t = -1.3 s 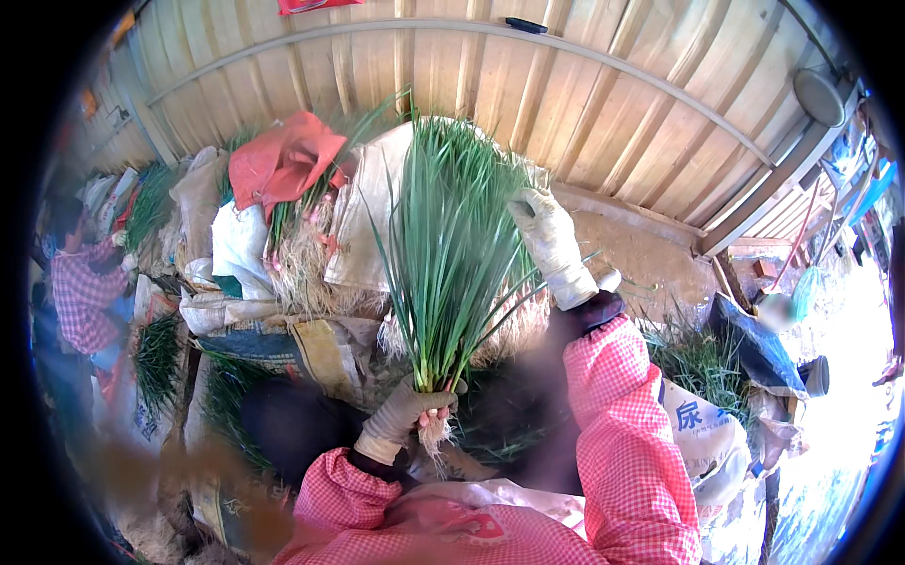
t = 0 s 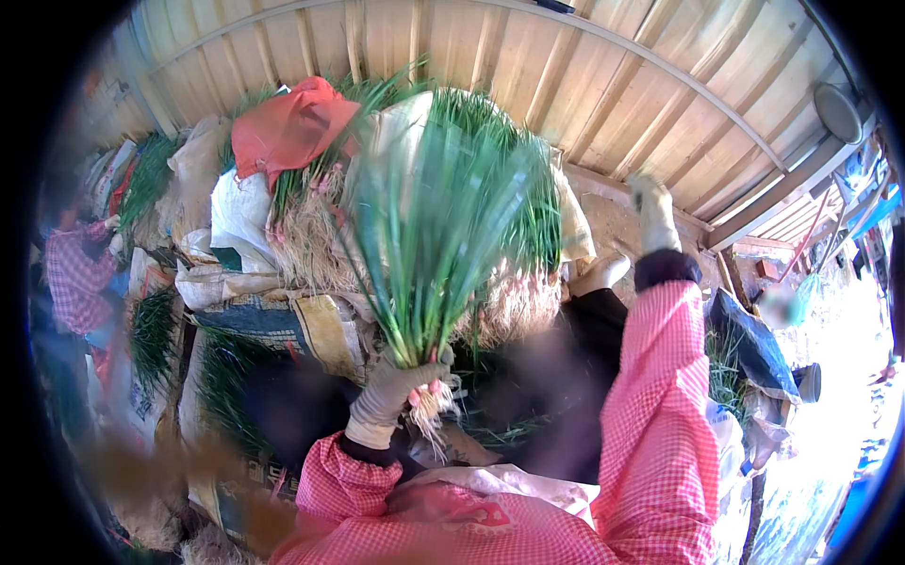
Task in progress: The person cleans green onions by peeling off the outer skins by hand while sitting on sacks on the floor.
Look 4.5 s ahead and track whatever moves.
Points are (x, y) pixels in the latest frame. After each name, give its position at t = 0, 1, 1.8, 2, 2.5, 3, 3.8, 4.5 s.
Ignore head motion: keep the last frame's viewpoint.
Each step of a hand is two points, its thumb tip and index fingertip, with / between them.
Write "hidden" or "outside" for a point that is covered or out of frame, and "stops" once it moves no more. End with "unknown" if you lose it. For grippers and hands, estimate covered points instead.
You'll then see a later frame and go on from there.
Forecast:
bunch of green onions: (424, 275) (410, 274) (427, 291) (431, 291) (445, 291) (431, 300) (437, 284) (433, 286)
left hand: (445, 366)/(447, 353) (450, 343)/(458, 335) (457, 354)/(457, 370) (462, 361)/(463, 375) (468, 360)/(465, 373) (454, 362)/(463, 359) (461, 347)/(452, 369) (454, 354)/(465, 350)
right hand: (617, 202)/(616, 201) (548, 250)/(557, 246) (482, 322)/(479, 320) (481, 320)/(478, 323) (469, 326)/(475, 323) (507, 370)/(517, 369) (491, 318)/(486, 321) (492, 360)/(498, 351)

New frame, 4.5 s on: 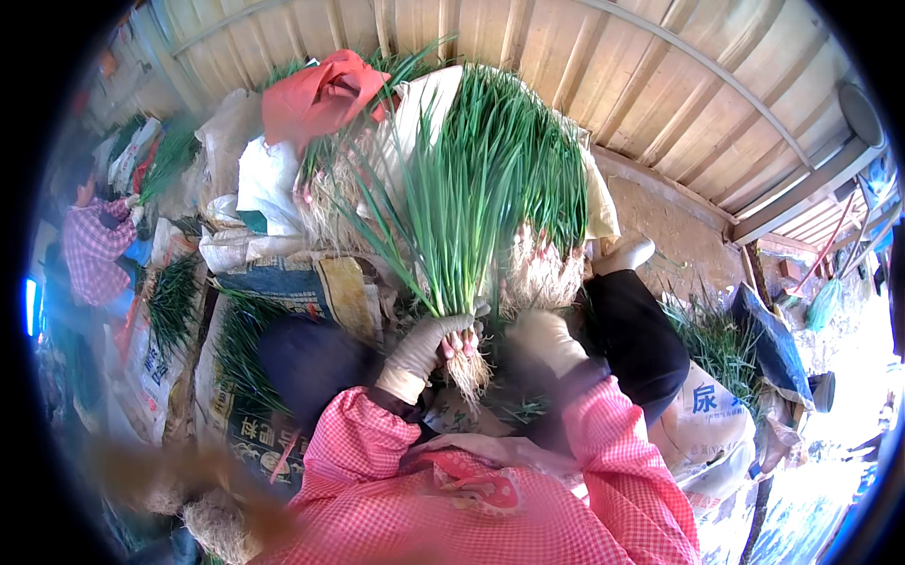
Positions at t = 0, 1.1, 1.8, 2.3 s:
bunch of green onions: (450, 251) (455, 256) (452, 236) (221, 246)
left hand: (468, 318)/(480, 316) (466, 326)/(473, 327) (478, 309)/(484, 291) (283, 324)/(291, 288)
right hand: (506, 330)/(514, 322) (500, 280)/(489, 275) (559, 246)/(586, 231) (602, 226)/(601, 223)

